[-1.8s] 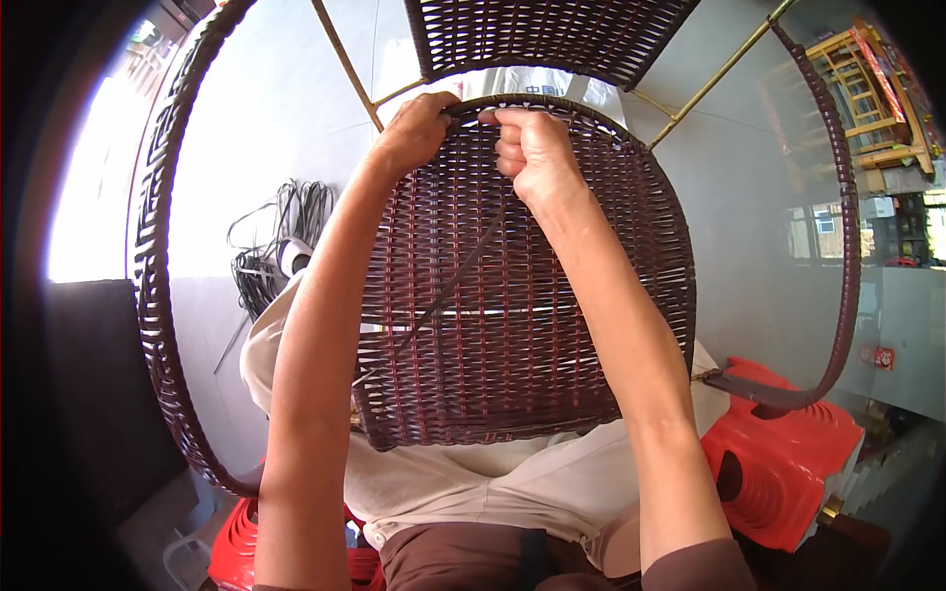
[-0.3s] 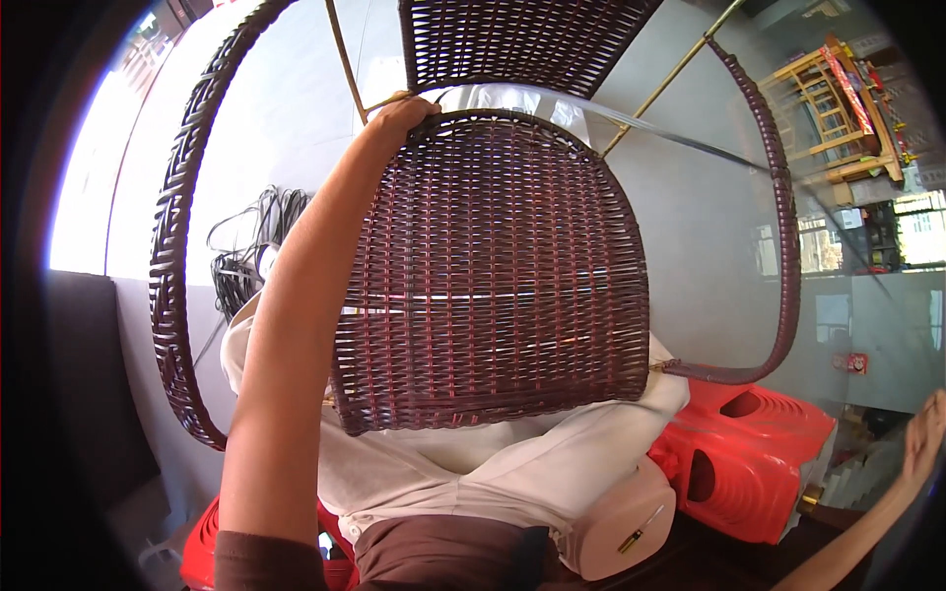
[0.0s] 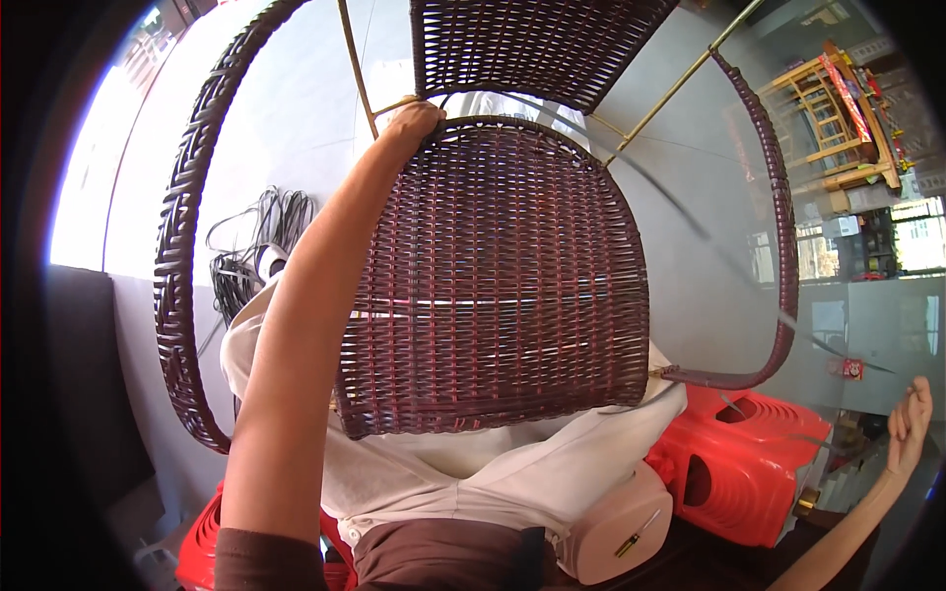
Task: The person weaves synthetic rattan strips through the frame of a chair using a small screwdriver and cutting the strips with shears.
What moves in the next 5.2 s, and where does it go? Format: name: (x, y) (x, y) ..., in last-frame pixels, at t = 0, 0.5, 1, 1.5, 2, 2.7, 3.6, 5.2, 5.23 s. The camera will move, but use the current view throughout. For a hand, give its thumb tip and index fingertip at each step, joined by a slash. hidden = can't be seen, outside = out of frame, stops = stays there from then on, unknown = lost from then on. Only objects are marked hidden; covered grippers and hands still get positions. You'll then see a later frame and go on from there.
long dark rattan strip: (673, 204) (757, 378) (647, 296) (647, 296) (625, 144) (470, 103) (444, 121) (464, 121) (470, 122)
right hand: (913, 397)/(912, 383) (898, 201)/(878, 162) (671, 192)/(669, 184) (572, 394)/(571, 378) (561, 178)/(550, 160) (498, 109)/(497, 103) (449, 113)/(470, 87) (516, 69)/(490, 79) (516, 70)/(491, 80)

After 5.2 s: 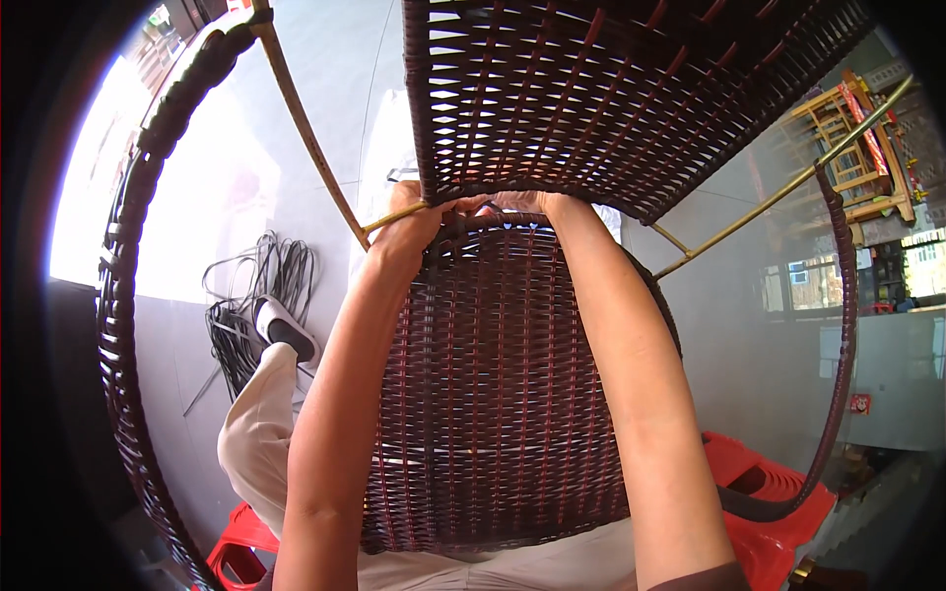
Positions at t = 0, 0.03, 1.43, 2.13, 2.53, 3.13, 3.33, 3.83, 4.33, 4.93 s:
long dark rattan strip: (488, 207) (494, 207) (466, 215) (452, 216) (452, 216) (456, 217) (455, 217) (455, 218) (454, 216) (446, 208)
right hand: (549, 124)/(516, 132) (548, 125)/(517, 134) (539, 116)/(511, 126) (525, 121)/(514, 125) (492, 141)/(486, 136) (507, 129)/(497, 129) (516, 124)/(505, 126) (500, 140)/(493, 139) (516, 130)/(505, 132) (498, 138)/(494, 137)

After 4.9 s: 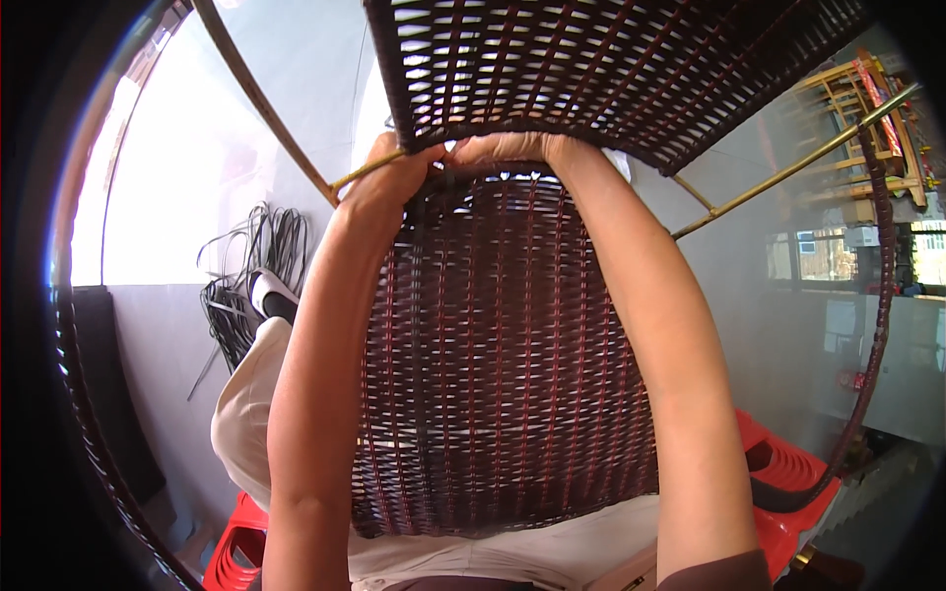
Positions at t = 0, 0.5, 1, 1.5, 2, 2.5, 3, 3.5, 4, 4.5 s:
long dark rattan strip: (442, 163) (466, 158) (474, 163) (542, 448) (502, 466) (485, 327) (562, 388) (517, 309) (464, 300) (435, 314)
left hand: (446, 147)/(443, 140) (451, 138)/(457, 147) (456, 141)/(452, 151) (466, 131)/(468, 145) (462, 132)/(454, 150) (460, 136)/(457, 149) (461, 131)/(456, 145) (466, 137)/(457, 152) (465, 147)/(466, 162) (416, 192)/(430, 166)
right hand: (495, 82)/(491, 82) (485, 198)/(493, 160) (471, 195)/(471, 192) outside (642, 542)/(639, 521) (457, 266)/(475, 283) outside/(600, 586) (469, 200)/(475, 223) (453, 355)/(454, 365) (440, 380)/(426, 369)

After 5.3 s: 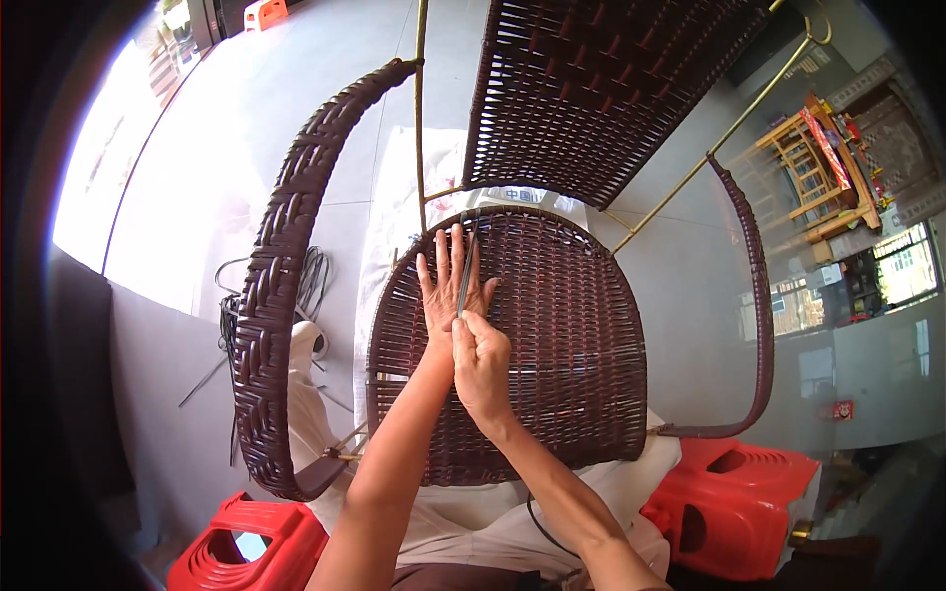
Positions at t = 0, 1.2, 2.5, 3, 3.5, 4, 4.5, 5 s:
long dark rattan strip: (463, 295) (651, 363) (520, 448) (465, 444) (458, 418) (484, 447) (504, 455) (515, 439)
left hand: (493, 280)/(474, 237) (428, 535)/(438, 553) (356, 568)/(357, 556) (478, 339)/(478, 336) (471, 380)/(478, 382) (499, 476)/(502, 479) (489, 533)/(485, 533) (474, 531)/(469, 531)
right hand: (458, 319)/(450, 329) (675, 367)/(662, 364) (553, 480)/(541, 489) (495, 506)/(496, 509) (502, 498)/(502, 493) (509, 457)/(511, 450) (519, 443)/(526, 457) (629, 331)/(631, 328)

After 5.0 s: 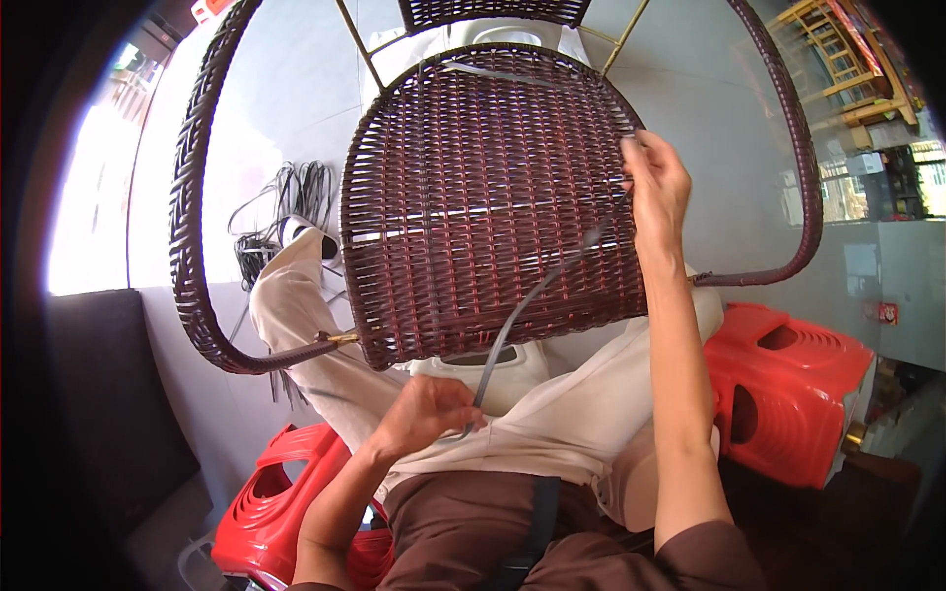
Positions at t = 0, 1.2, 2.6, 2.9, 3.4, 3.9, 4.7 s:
long dark rattan strip: (525, 303) (516, 203) (573, 172) (551, 168) (490, 191) (383, 181) (386, 103)
left hand: (477, 414)/(473, 414) (451, 27)/(450, 34) (526, 393)/(528, 393) (508, 407)/(512, 409) (477, 393)/(482, 396) (421, 299)/(432, 302) (477, 141)/(479, 165)
right hand: (627, 151)/(631, 150) (558, 378)/(544, 385) (570, 155)/(548, 153) (549, 108)/(529, 104) (564, 5)/(568, 9) (508, 301)/(509, 297) (419, 53)/(417, 63)

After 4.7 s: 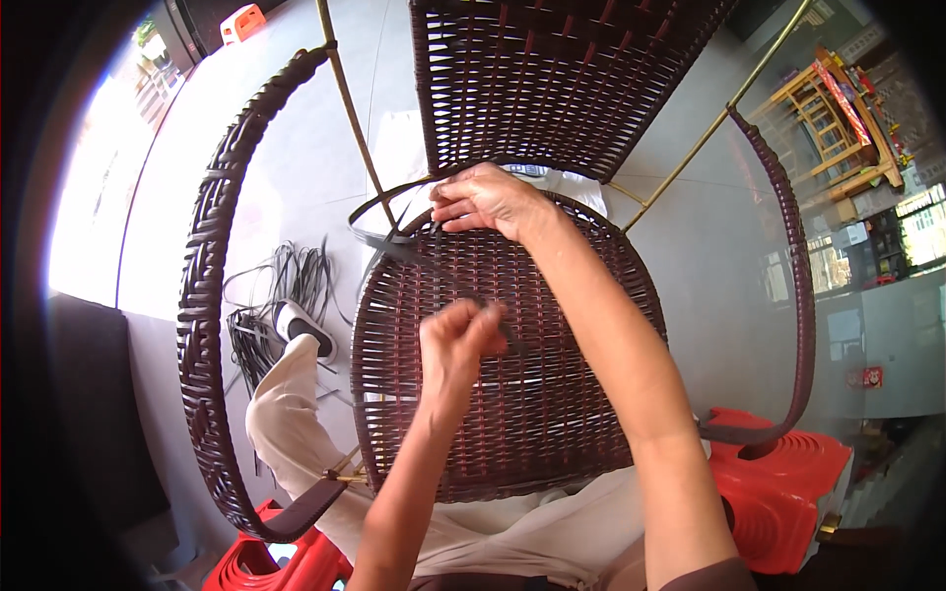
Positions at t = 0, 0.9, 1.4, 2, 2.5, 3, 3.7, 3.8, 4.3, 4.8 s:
long dark rattan strip: (396, 248) (369, 198) (401, 212) (443, 211) (435, 216) (391, 205) (436, 186) (420, 180) (450, 189) (387, 193)
small yellow-handled screwdriver: (655, 577) (655, 577) (655, 577) (655, 577) (655, 577) (655, 577) (655, 577) (655, 577) (653, 576) (648, 452)
left hand: (492, 312)/(492, 336) (452, 185)/(451, 190) (432, 230)/(437, 207) (431, 236)/(447, 208) (431, 228)/(439, 207) (445, 224)/(448, 210) (443, 226)/(446, 217) (427, 219)/(427, 208) (454, 221)/(452, 218) (446, 193)/(443, 188)
right hand: (434, 186)/(431, 195) (462, 221)/(464, 208) (495, 198)/(497, 199) (498, 192)/(497, 192) (495, 202)/(493, 204) (471, 221)/(474, 222) (566, 377)/(577, 370) (666, 489)/(671, 483) (646, 579)/(651, 577) (646, 471)/(652, 450)

